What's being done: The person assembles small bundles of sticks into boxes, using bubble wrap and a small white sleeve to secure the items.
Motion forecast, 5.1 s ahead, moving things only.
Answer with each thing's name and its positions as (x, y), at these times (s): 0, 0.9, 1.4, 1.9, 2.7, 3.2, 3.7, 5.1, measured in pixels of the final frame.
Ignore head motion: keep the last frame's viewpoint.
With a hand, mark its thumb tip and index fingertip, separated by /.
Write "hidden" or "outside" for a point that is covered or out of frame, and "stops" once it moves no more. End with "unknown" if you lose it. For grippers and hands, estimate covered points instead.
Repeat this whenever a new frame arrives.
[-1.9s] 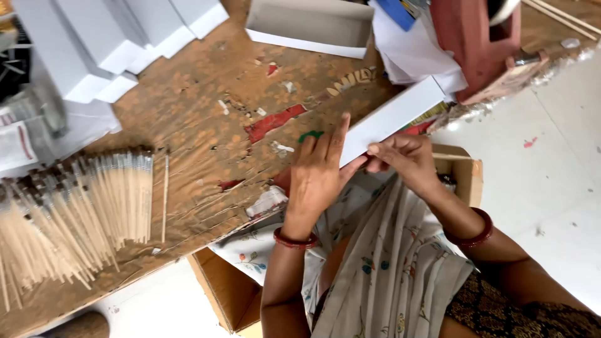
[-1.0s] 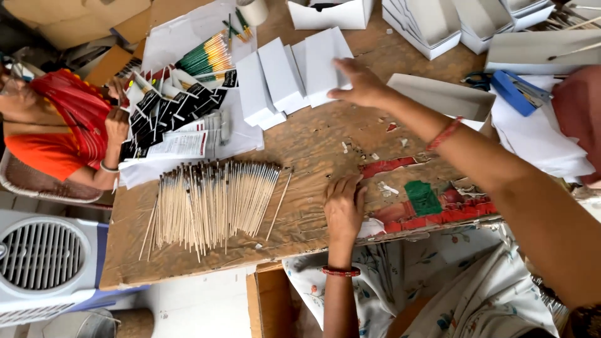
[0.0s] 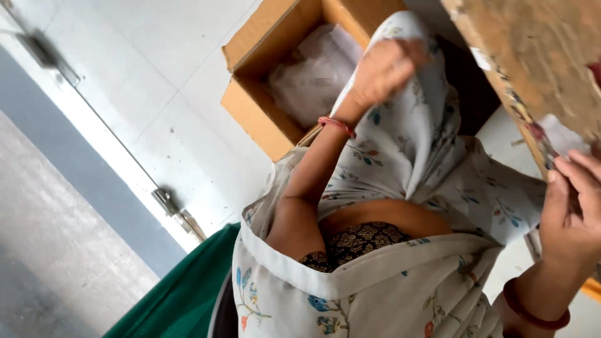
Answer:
bubble wrap sheet: hidden (376, 32) (331, 33) (455, 205) outside outside outside outside
left hand: (415, 66)/(424, 59) (368, 34)/(355, 38) (339, 50)/(330, 46) (413, 181)/(422, 183) outside outside outside outside
right hand: (559, 174)/(561, 168) (590, 219)/outside outside (484, 214)/(487, 144) outside outside outside outside

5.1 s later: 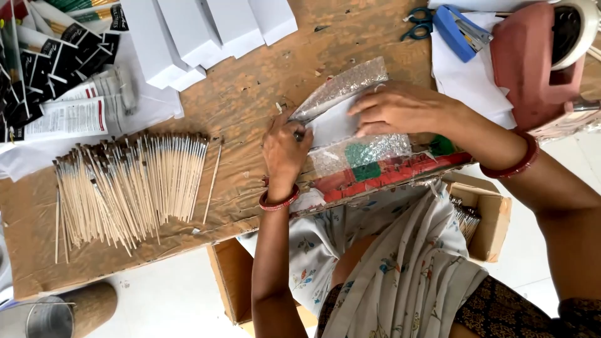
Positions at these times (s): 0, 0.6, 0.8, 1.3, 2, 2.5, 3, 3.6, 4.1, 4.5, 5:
open white box tray: (340, 120) (348, 113) (350, 120) (311, 59) (307, 65) stops
bubble wrap sheet: (352, 117) (350, 110) (350, 118) (317, 62) (310, 70) stops
large bundle of paintbrushes: (188, 177) (188, 177) (188, 177) (188, 177) (214, 126) (209, 134) (276, 131) (271, 132) (270, 131) (269, 130) (362, 226)
small bunch of paintbrushes: hidden hidden hidden hidden hidden hidden hidden hidden (303, 105) (307, 102) (335, 97)
left hand: (309, 131)/(302, 135) (352, 142)/(332, 124) (341, 140)/(336, 129) (289, 123)/(261, 86) (240, 120)/(194, 116) (192, 143)/(184, 136) (294, 139)/(279, 111) (293, 134)/(283, 117) (293, 133)/(282, 117) (293, 131)/(285, 115) (351, 213)/(355, 205)
right hand: (364, 137)/(362, 128) (370, 109)/(359, 98) (359, 104)/(337, 91) (323, 32)/(317, 15) (290, 248)/(260, 270) (266, 162)/(244, 167) (292, 126)/(279, 102) (296, 119)/(284, 110) (295, 117)/(292, 111) (300, 109)/(291, 101) (316, 88)/(314, 94)

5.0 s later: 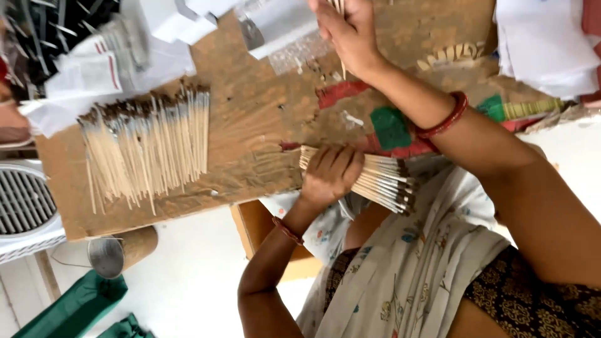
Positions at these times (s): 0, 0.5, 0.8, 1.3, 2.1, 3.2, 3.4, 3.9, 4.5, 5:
large bundle of paintbrushes: (362, 176) (354, 148) (350, 145) (346, 138) (263, 43) (253, 48) (262, 49) (271, 49) (270, 51) (267, 52)
small bunch of paintbrushes: (340, 23) (501, 98) (392, 199) (385, 189) outside outside outside stops
small bunch of paintbrushes: hidden hidden hidden hidden hidden hidden hidden (316, 10) (309, 19) (312, 23)
left hand: (354, 162)/(357, 153) (341, 141)/(340, 127) (336, 139)/(336, 124) (331, 135)/(334, 121) (294, 53)/(285, 28) (285, 54)/(276, 38) (294, 57)/(284, 36) (305, 60)/(294, 41) (306, 60)/(293, 40) (300, 60)/(289, 41)
right hand: (317, 13)/(315, 21) (508, 117)/(500, 106) (409, 193)/(379, 192) (387, 178)/(358, 186) (299, 21)/(299, 10) outside (297, 9)/outside (307, 26)/(298, 8) (305, 25)/(302, 25) (299, 39)/(300, 33)

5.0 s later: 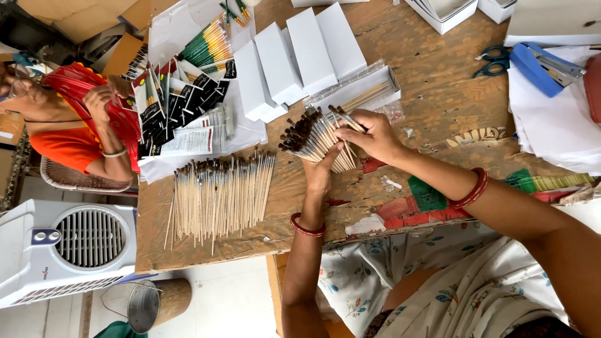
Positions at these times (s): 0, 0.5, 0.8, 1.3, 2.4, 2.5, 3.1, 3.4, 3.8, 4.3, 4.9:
large bundle of paintbrushes: (316, 140) (316, 141) (316, 143) (315, 142) (313, 145) (314, 144) (315, 142) (314, 143) (305, 147) (314, 135) (317, 138)
small bunch of paintbrushes: (349, 121) (349, 120) (351, 126) (352, 124) (361, 124) (358, 124) (358, 128) (365, 124) (357, 136) (329, 78) (355, 93)
left hand: (341, 145)/(332, 132) (342, 146)/(332, 133) (345, 147)/(333, 133) (343, 147)/(334, 132) (341, 148)/(332, 136) (342, 148)/(331, 135) (340, 148)/(332, 135) (341, 147)/(334, 135) (327, 142)/(325, 137) (337, 141)/(335, 135) (343, 143)/(337, 134)
right hand: (340, 132)/(341, 128) (343, 126)/(337, 119) (340, 134)/(337, 126) (339, 134)/(337, 127) (347, 123)/(345, 112) (343, 130)/(340, 120) (341, 135)/(339, 120) (347, 128)/(344, 114) (339, 147)/(332, 136) (336, 93)/(331, 83) (345, 116)/(337, 114)

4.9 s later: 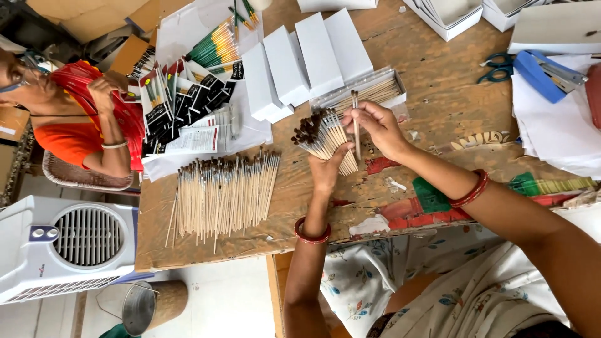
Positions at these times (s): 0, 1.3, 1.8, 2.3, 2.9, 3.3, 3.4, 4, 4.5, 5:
large bundle of paintbrushes: (324, 139) (324, 139) (324, 141) (322, 141) (324, 145) (324, 145) (324, 146) (329, 151) (325, 148) (325, 138)
small bunch of paintbrushes: (356, 124) (358, 115) (356, 121) (356, 119) (353, 118) (358, 118) (357, 118) (529, 48) (371, 97) (360, 118)
right hand: (353, 117)/(345, 116) (347, 126)/(342, 115) (344, 134)/(341, 128) (346, 132)/(342, 126) (348, 125)/(343, 115) (345, 131)/(338, 121) (346, 131)/(339, 123) (517, 45)/(508, 19) (359, 103)/(353, 90) (343, 130)/(341, 124)

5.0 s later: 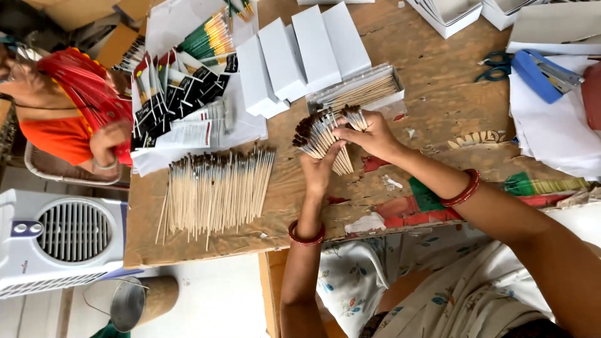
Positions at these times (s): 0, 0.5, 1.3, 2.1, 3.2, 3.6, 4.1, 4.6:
right hand: (340, 131)/(337, 126) (339, 130)/(336, 124) (342, 130)/(337, 120) (350, 119)/(345, 114) (346, 129)/(344, 123) (346, 127)/(340, 113) stops

